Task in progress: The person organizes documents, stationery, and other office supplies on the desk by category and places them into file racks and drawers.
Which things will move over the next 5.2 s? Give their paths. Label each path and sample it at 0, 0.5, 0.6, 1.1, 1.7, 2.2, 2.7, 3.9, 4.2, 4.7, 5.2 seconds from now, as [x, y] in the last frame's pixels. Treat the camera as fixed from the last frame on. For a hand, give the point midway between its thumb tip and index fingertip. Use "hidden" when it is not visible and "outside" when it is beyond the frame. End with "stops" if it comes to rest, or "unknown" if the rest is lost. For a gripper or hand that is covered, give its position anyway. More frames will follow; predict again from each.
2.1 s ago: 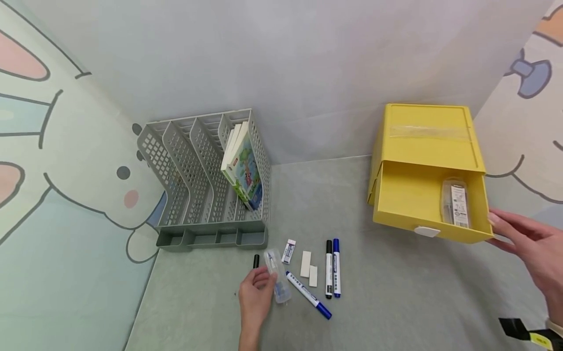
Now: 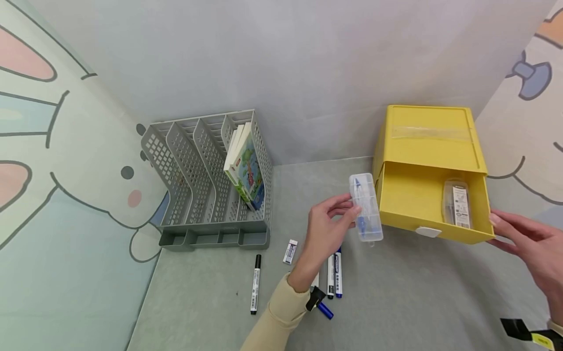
clear plastic compass case: [366, 208] [397, 191] [403, 185] [428, 178] [440, 189] [450, 182] [453, 197] [439, 198] stops
left hand: [360, 204] [389, 187] [395, 183] [423, 176] [435, 184] [441, 177] [447, 190] unknown

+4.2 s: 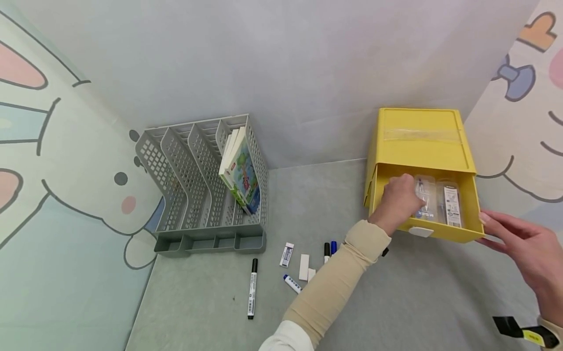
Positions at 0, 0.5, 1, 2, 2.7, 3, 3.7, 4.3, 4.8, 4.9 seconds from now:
upper yellow drawer: [426, 207] [426, 207] [426, 207] [426, 207] [426, 207] [426, 207] [426, 200] [424, 188] [426, 181] [425, 180]
left hand: [428, 201] [422, 177] [398, 152] [404, 159] [407, 160] stops
right hand: [485, 215] [485, 215] [485, 215] [506, 221] [454, 247] [432, 247] [430, 235] [428, 210] [428, 190] [428, 187]

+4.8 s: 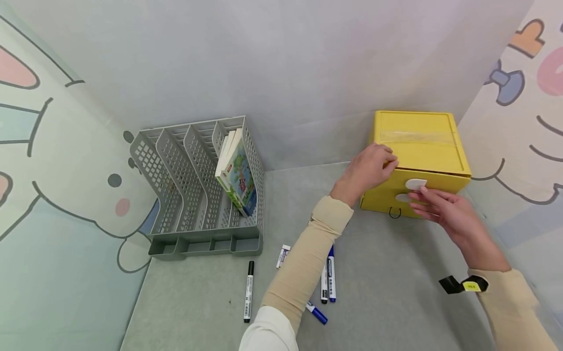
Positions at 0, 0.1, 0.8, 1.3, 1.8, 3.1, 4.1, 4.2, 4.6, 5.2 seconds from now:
lower yellow drawer: [402, 201] [402, 201] [402, 201] [405, 199] [406, 198] [407, 216] stops
right hand: [423, 192] [423, 189] [429, 199] [415, 203] [413, 208] [413, 248] [433, 251] [438, 247] [461, 229] [456, 224]

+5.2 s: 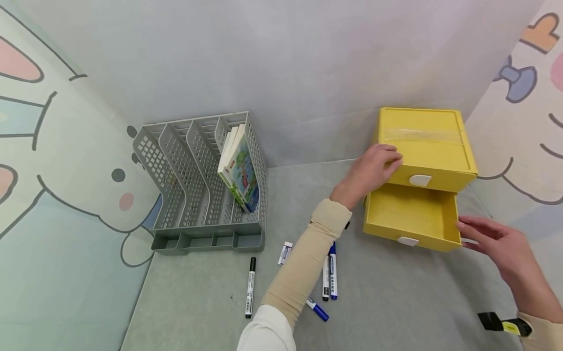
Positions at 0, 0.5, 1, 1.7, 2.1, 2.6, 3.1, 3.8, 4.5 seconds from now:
left hand: [407, 161] [393, 163] [374, 184] [351, 217] [333, 231] [309, 240] [285, 244] [287, 252] [289, 253]

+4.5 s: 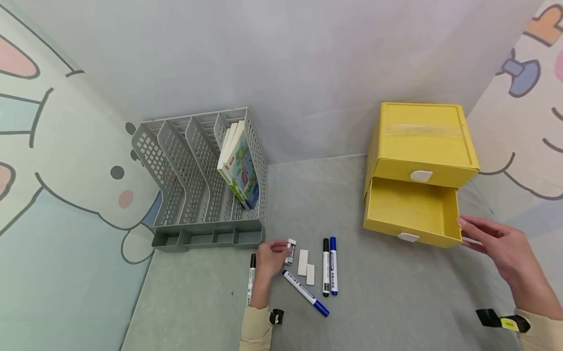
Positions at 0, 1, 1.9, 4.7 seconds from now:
eraser in printed sleeve: [290, 251] [333, 222] [393, 206] hidden
left hand: [289, 250] [333, 220] [396, 204] unknown

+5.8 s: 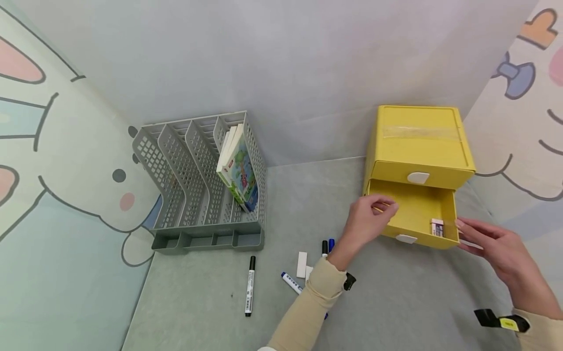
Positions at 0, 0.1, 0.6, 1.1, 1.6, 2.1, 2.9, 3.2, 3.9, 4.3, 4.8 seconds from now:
plain white eraser: [302, 264] [302, 264] [302, 264] [302, 264] [302, 264] [302, 264] [302, 264] [302, 261] [321, 242] [339, 231] [365, 219]
left hand: [401, 208] [396, 210] [361, 220] [329, 234] [306, 250] [303, 261] [303, 260] [303, 255] [319, 234] [336, 222] [364, 209]

